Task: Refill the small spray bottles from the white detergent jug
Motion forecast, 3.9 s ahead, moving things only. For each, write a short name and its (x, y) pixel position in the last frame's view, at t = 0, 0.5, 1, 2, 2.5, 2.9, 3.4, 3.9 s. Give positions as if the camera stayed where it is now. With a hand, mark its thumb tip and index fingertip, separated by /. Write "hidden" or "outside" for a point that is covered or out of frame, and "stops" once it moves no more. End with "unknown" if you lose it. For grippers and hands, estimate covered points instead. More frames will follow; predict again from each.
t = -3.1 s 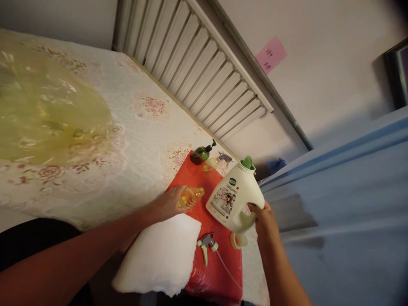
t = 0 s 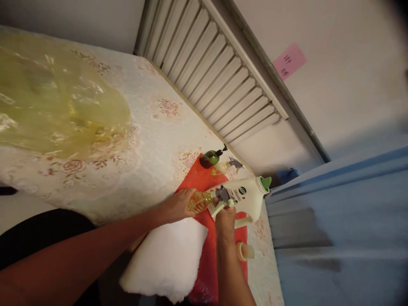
right hand: (215, 197)/(217, 189) (213, 203)/(214, 192) (211, 199)/(214, 196) (210, 200)/(211, 191) (208, 199)/(211, 192) (209, 199)/(210, 192) (208, 198)/(211, 192) (205, 198)/(212, 193)

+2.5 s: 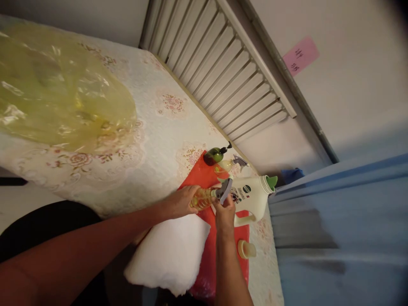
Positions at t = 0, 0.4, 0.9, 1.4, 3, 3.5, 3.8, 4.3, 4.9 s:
clear yellow spray bottle: (200, 199) (201, 199) (200, 199) (200, 199) (220, 209) (234, 235) (241, 250) (244, 257) (246, 254)
grey trigger spray head: (223, 191) (225, 191) (225, 192) (224, 193) (254, 214) (271, 246) (279, 265) (284, 274) (282, 269)
white folded towel: (170, 253) (170, 253) (170, 253) (170, 253) (170, 253) (177, 255) (190, 279) (213, 247) (187, 209)
left hand: (198, 209)/(202, 194) (197, 209)/(201, 196) (198, 209)/(201, 194) (198, 210)/(202, 194) (192, 209)/(195, 209) (186, 218)/(186, 218) (186, 259)/(185, 263) (213, 208)/(213, 207) (201, 201)/(205, 189)
right hand: (212, 196)/(215, 190) (213, 196)/(214, 189) (212, 195)/(215, 190) (209, 195)/(216, 191) (226, 211)/(235, 204) (243, 239)/(249, 230) (252, 259)/(255, 246) (257, 267)/(258, 255) (257, 262)/(259, 251)

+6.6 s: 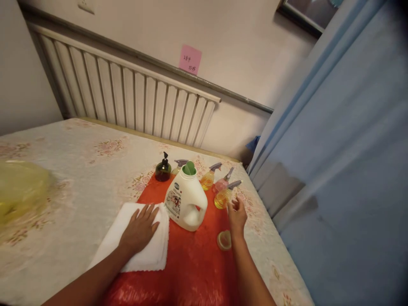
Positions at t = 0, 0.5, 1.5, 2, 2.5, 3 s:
white folded towel: (135, 237) (135, 237) (135, 237) (135, 241) (135, 244) (125, 259)
left hand: (157, 222)/(159, 208) (157, 222)/(159, 209) (107, 245)/(109, 239) (106, 253)/(106, 250) (111, 252)/(108, 251) (91, 270)/(88, 270)
right hand: (228, 203)/(233, 198) (197, 259)/(192, 255) (132, 238)/(143, 216) (132, 235)/(140, 216) (131, 239)/(136, 223) (152, 239)/(156, 226)

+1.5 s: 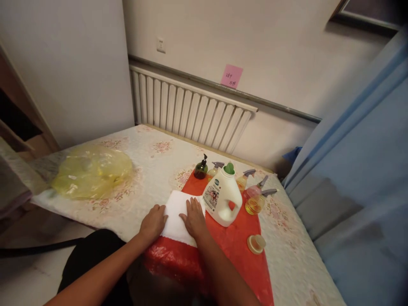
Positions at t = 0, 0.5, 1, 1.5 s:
white folded towel: (181, 218) (180, 218) (182, 219) (177, 228)
left hand: (165, 214)/(165, 211) (163, 220)/(163, 218) (170, 218)/(169, 217) (162, 224)/(160, 224)
right hand: (181, 215)/(187, 201) (179, 213)/(185, 201) (179, 215)/(182, 205) (194, 219)/(196, 211)

